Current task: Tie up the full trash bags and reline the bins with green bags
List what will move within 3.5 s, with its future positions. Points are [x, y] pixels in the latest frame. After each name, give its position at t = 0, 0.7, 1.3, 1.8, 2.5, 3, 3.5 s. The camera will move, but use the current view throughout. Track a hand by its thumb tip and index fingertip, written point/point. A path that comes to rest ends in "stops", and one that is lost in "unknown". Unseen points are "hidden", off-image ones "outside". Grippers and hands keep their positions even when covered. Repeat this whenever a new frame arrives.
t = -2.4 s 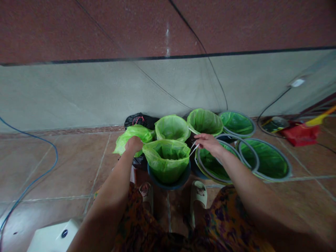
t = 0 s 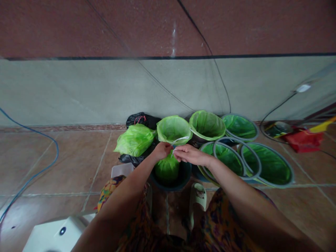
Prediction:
left hand: [173, 148]/[172, 153] [179, 162]/[182, 164] [175, 149]/[175, 156] [174, 150]/[174, 153] [175, 146]/[181, 144] [175, 144]/[179, 144] [175, 146]/[179, 146]
right hand: [175, 151]/[178, 158] [177, 144]/[180, 152] [175, 150]/[173, 149] [179, 157]/[180, 161] [174, 148]/[171, 149] [176, 146]/[175, 146] [181, 144]/[180, 146]

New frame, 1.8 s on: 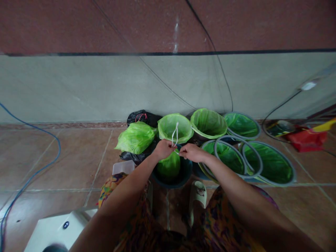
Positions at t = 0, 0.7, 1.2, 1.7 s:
left hand: [175, 148]/[175, 151] [176, 144]/[183, 142] [176, 142]/[181, 142] [176, 144]/[180, 144]
right hand: [180, 154]/[181, 159] [175, 145]/[173, 147] [178, 143]/[176, 144] [182, 142]/[181, 144]

